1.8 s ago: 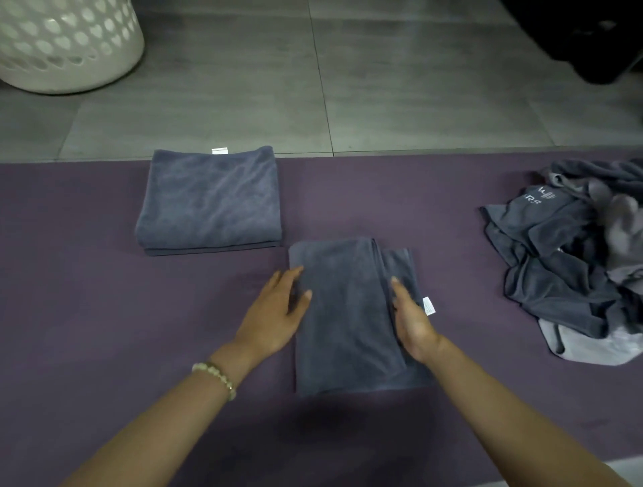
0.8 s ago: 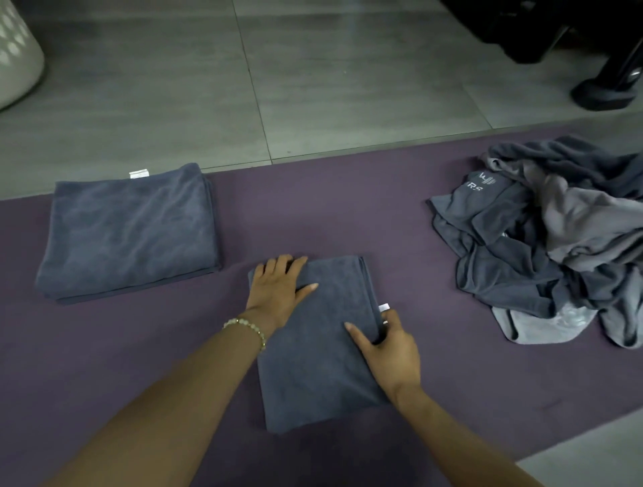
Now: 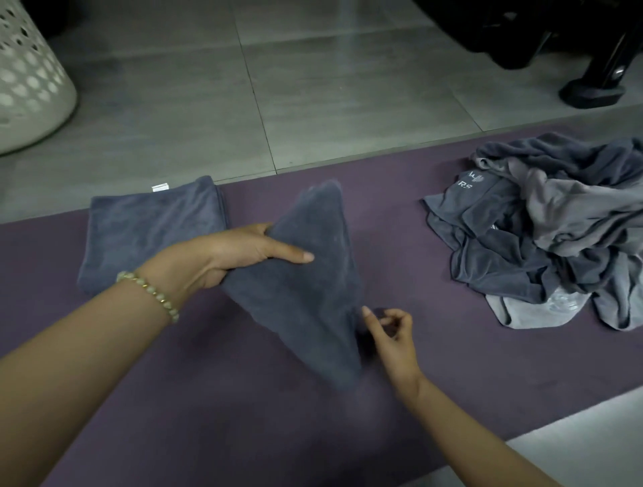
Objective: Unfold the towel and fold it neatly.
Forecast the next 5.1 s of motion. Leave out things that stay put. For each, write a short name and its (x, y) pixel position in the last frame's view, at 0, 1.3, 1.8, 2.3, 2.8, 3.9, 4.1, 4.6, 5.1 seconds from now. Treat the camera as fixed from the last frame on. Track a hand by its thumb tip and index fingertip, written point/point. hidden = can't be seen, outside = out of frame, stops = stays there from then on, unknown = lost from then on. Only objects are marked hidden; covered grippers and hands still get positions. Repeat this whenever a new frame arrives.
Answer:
small blue-gray towel: (306, 281) (170, 238) (150, 219) (156, 225) stops
large blue-gray towel: (563, 159) (563, 159) (563, 159) (563, 159) (563, 159) (578, 158) (606, 100) hidden hidden
left hand: (315, 263)/(317, 254) (91, 240)/(101, 253) (68, 220)/(76, 216) (90, 242)/(60, 226) (325, 222)/(307, 202) (465, 214)/(448, 196) (503, 142)/(478, 125) unknown
right hand: (358, 311)/(376, 316) (209, 228)/(219, 222) (199, 197)/(197, 190) (240, 220)/(260, 203) (463, 219)/(477, 192) (619, 148)/(622, 169) outside unknown

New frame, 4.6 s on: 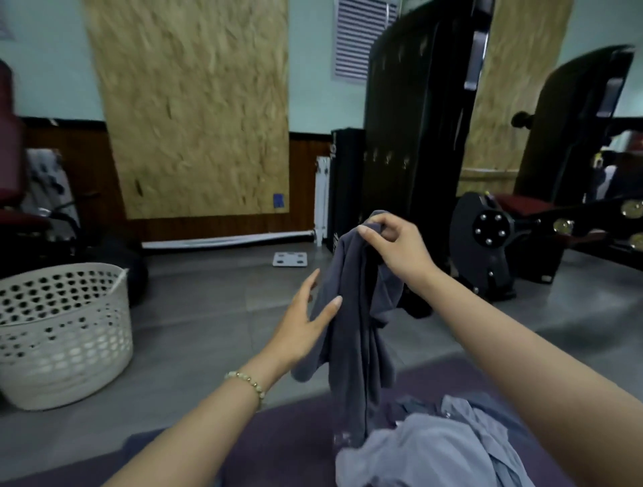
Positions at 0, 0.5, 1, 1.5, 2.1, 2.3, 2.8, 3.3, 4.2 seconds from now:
large blue-gray towel: (357, 321) (129, 472) outside outside outside outside outside outside (244, 485)
left hand: (341, 296)/(319, 266) (177, 331)/(180, 318) outside/(48, 270) outside (97, 291)/(97, 292) (143, 295)/(131, 322) (35, 250)/(89, 287) outside (253, 299)/(257, 309)
right hand: (359, 229)/(361, 232) (167, 290)/(160, 287) (100, 331)/(149, 301) (70, 360)/(58, 382) (94, 214)/(144, 270) (112, 244)/(126, 306) (138, 308)/(115, 327) (4, 358)/(12, 385) (291, 427)/(286, 438)

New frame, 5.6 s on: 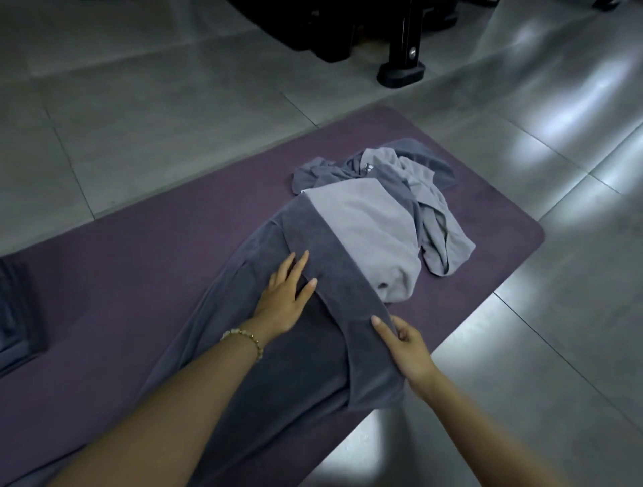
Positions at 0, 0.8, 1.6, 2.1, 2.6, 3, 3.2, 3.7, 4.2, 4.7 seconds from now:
large blue-gray towel: (291, 351) (205, 397) (183, 401) outside (37, 399) (11, 413) outside (34, 437) (190, 371) (233, 342)
left hand: (315, 278)/(306, 249) (51, 434)/(55, 391) outside outside outside outside outside outside (188, 327)/(169, 377) (274, 341)/(258, 382)
right hand: (370, 320)/(375, 340) (179, 352)/(191, 318) outside outside outside outside (16, 467)/(20, 459) (82, 437)/(82, 435) (285, 334)/(287, 325) (358, 370)/(369, 368)

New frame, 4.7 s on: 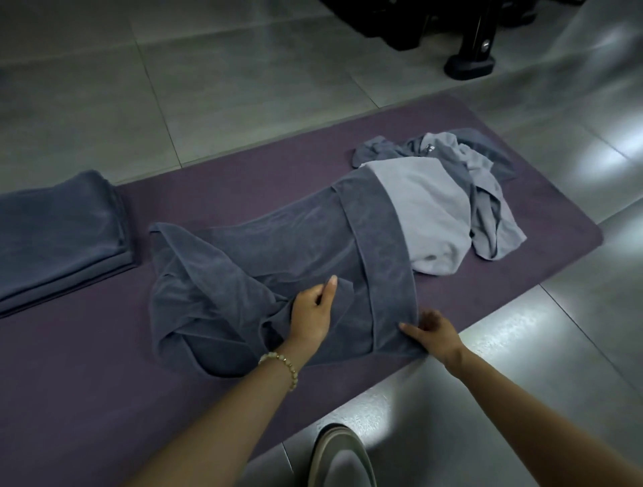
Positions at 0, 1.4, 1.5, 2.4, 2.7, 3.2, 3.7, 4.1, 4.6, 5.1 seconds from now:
large blue-gray towel: (291, 281) hidden hidden hidden hidden hidden (50, 406) (135, 380) (150, 371) (153, 376)

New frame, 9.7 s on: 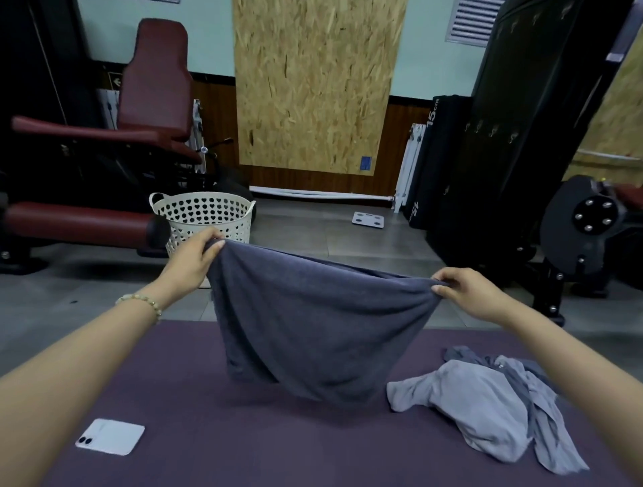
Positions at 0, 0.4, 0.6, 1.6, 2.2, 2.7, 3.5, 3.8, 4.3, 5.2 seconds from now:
large blue-gray towel: (316, 321) (323, 361) (325, 347) (311, 429) (309, 435) (310, 438) (310, 437) (310, 437) (310, 432) (304, 428)
left hand: (222, 242)/(223, 245) (235, 271)/(239, 274) (245, 254)/(245, 257) (253, 420)/(247, 424) (283, 376)/(279, 392) (282, 373)/(290, 386) (259, 379)/(253, 379) (265, 378)/(262, 390) (258, 372)/(269, 393) (254, 376)/(252, 374)
right hand: (433, 289)/(431, 291) (426, 287)/(423, 294) (428, 274)/(425, 277) (374, 435)/(376, 438) (352, 395)/(360, 397) (361, 389)/(359, 390) (366, 381)/(365, 381) (364, 388)/(365, 394) (366, 390)/(365, 394) (291, 390)/(288, 388)

